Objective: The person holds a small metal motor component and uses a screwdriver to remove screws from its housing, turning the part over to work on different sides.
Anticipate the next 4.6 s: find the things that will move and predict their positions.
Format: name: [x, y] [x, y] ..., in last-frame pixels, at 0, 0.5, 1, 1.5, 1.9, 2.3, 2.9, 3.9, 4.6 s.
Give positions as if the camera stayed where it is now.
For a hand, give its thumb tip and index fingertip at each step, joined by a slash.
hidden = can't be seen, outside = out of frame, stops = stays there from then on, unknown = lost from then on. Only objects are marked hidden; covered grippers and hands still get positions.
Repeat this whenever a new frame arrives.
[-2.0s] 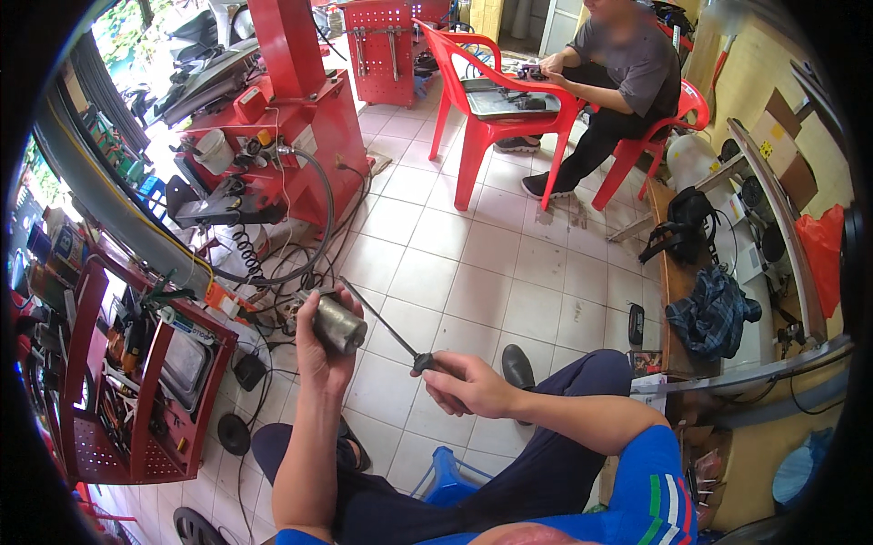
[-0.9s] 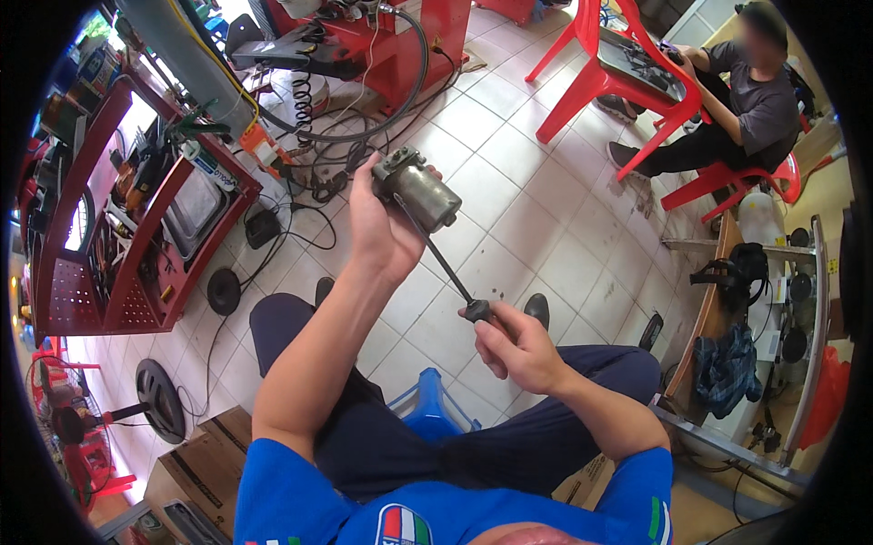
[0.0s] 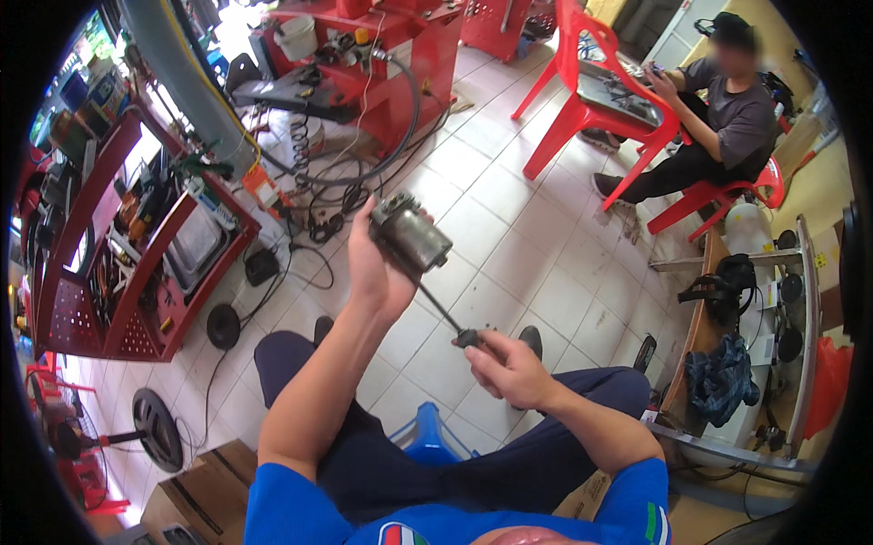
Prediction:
small metal starter motor: [411, 234] [407, 236] [407, 238] [415, 246] [408, 245] [383, 235] [443, 260] [458, 251] [498, 286]
long screwdriver with red and black handle: [452, 323] [450, 316] [442, 325] [447, 333] [443, 330] [492, 330] [502, 265] [495, 259] [501, 325]
left hand: [370, 201]/[407, 201] [368, 202]/[407, 207] [370, 204]/[409, 206] [381, 211]/[421, 213] [357, 210]/[414, 213] [328, 205]/[386, 202] [421, 211]/[437, 211] [459, 252]/[448, 204] [462, 241]/[480, 234]
right hand: [471, 352]/[457, 345] [467, 348]/[474, 339] [462, 351]/[453, 355] [450, 366]/[448, 356] [449, 367]/[449, 349] [458, 353]/[468, 359] [487, 258]/[449, 254] [483, 242]/[449, 256] [500, 272]/[448, 278]

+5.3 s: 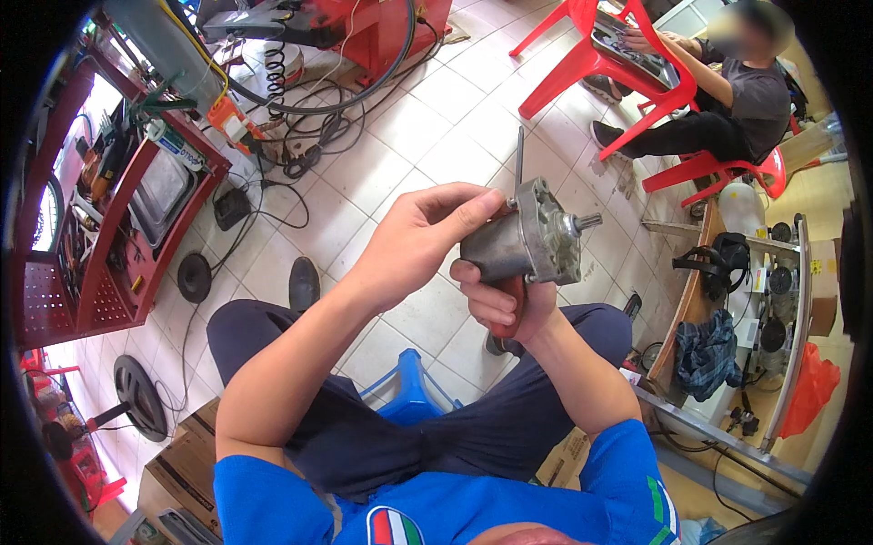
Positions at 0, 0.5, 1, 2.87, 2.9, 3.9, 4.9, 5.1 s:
small metal starter motor: [524, 238] [526, 240] [525, 238] [506, 238] [506, 238] [514, 230] [530, 196] [527, 197]
long screwdriver with red and black handle: [516, 234] [518, 232] [516, 231] [515, 219] [515, 219] [516, 260] [514, 250] [512, 251]
left hand: [496, 208]/[503, 206] [498, 203]/[506, 198] [499, 193]/[514, 199] [481, 194]/[496, 197] [480, 193]/[494, 196] [487, 180]/[504, 195] [513, 230]/[512, 202] [512, 229]/[510, 200]
right hand: [526, 226]/[462, 243] [529, 224]/[469, 249] [525, 221]/[465, 243] [508, 224]/[453, 239] [508, 224]/[452, 239] [519, 223]/[457, 239] [529, 205]/[492, 206] [527, 203]/[487, 204]

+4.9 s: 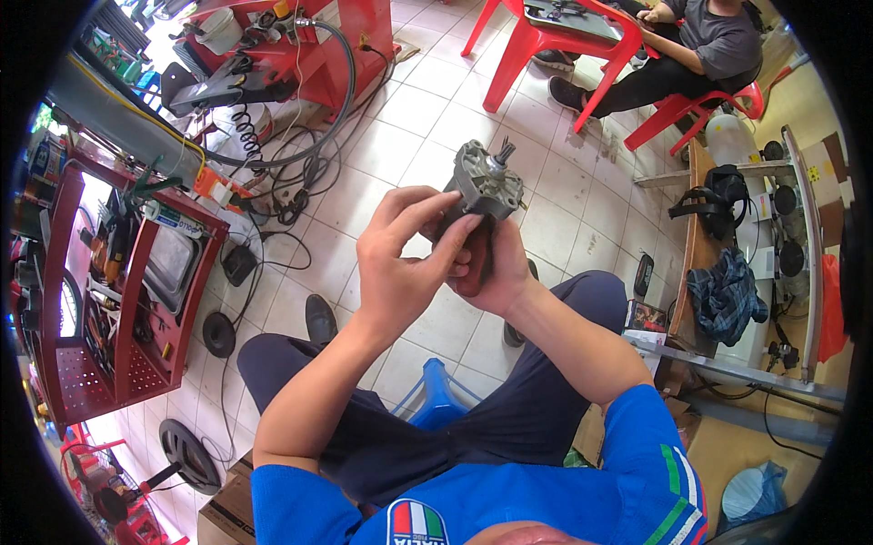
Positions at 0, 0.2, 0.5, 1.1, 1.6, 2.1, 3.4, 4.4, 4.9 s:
small metal starter motor: [480, 188] [478, 190] [479, 190] [476, 189] [479, 185] [473, 185] [474, 179] [434, 194] [415, 204]
long screwdriver with red and black handle: [479, 243] [478, 244] [478, 243] [477, 240] [485, 229] [495, 211] [507, 202] [498, 204] [475, 208]
left hand: [464, 224]/[454, 200] [464, 224]/[452, 199] [468, 227]/[451, 200] [462, 222]/[451, 195] [453, 227]/[445, 197] [452, 228]/[438, 185] [433, 224]/[423, 186] [466, 227]/[412, 166] [443, 227]/[403, 160]
right hand: [483, 197]/[446, 208] [480, 196]/[441, 207] [482, 195]/[445, 206] [481, 195]/[436, 200] [485, 194]/[441, 195] [495, 183]/[455, 196] [506, 171]/[468, 182] [472, 185]/[449, 195] [449, 214]/[425, 224]

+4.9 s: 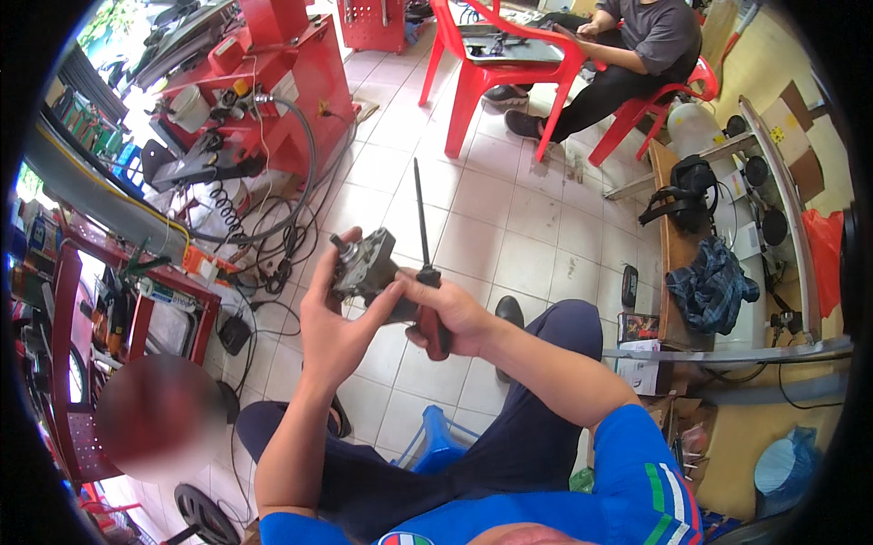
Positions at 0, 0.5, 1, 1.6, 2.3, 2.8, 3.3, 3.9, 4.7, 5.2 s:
small metal starter motor: [371, 271] [384, 299] [397, 262] [401, 259] [407, 256] [408, 253] [404, 256] stops
long screwdriver with red and black handle: [427, 266] [412, 271] [435, 250] [441, 248] stops
left hand: [397, 289]/[355, 232] [401, 327]/[366, 238] [373, 284]/[362, 273] [380, 287]/[373, 272] [386, 284]/[381, 270] [386, 280]/[382, 265] [384, 283]/[377, 262] [378, 280]/[375, 266] stops
right hand: [402, 275]/[386, 287] [397, 319]/[374, 323] [400, 284]/[381, 280] [398, 289]/[392, 282] [401, 287]/[401, 275] [401, 287]/[403, 271] [398, 290]/[400, 272] [395, 292]/[396, 270] stops

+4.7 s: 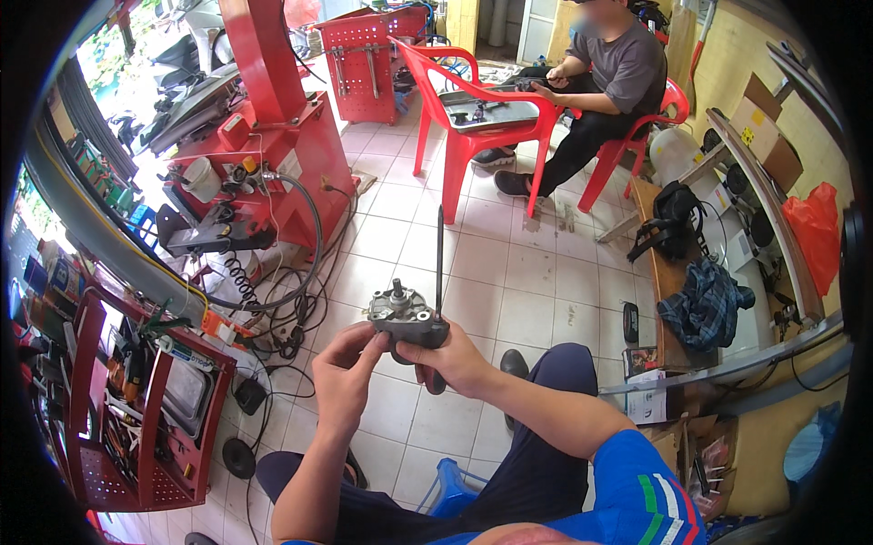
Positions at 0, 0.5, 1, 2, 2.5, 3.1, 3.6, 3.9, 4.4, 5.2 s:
right hand: [397, 348]/[397, 328] [397, 352]/[396, 329] [400, 348]/[402, 332] [402, 347]/[405, 335] [402, 346]/[402, 334] [411, 336]/[406, 334] [410, 334]/[404, 328] [407, 339]/[401, 334] stops

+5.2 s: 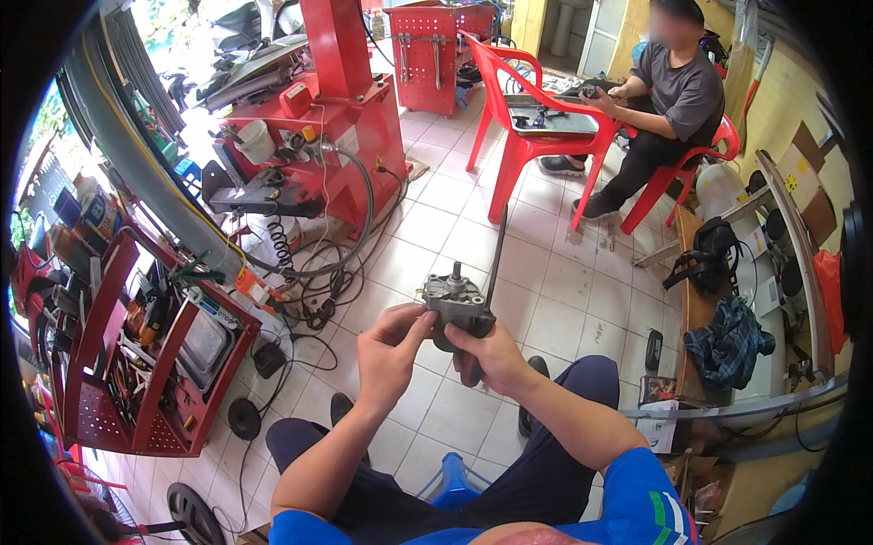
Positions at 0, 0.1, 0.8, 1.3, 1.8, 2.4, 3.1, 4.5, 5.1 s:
small metal starter motor: [453, 304] [453, 303] [456, 305] [459, 305] [466, 307] [440, 321] [436, 318] [452, 297] [452, 298]
long screwdriver with red and black handle: [487, 301] [487, 302] [488, 303] [489, 303] [493, 302] [474, 307] [473, 312] [480, 306] [482, 306]
left hand: [430, 319]/[427, 308] [430, 321]/[427, 309] [428, 310]/[426, 299] [429, 310]/[429, 299] [402, 294]/[414, 300] [421, 307]/[409, 280] [404, 287]/[419, 277] [441, 311]/[433, 303] [441, 311]/[431, 302]
right hand: [447, 328]/[441, 319] [447, 330]/[442, 319] [454, 317]/[442, 318] [456, 315]/[442, 313] [490, 302]/[442, 297] [444, 336]/[435, 335] [451, 330]/[436, 334] [439, 326]/[443, 316] [439, 329]/[445, 319]

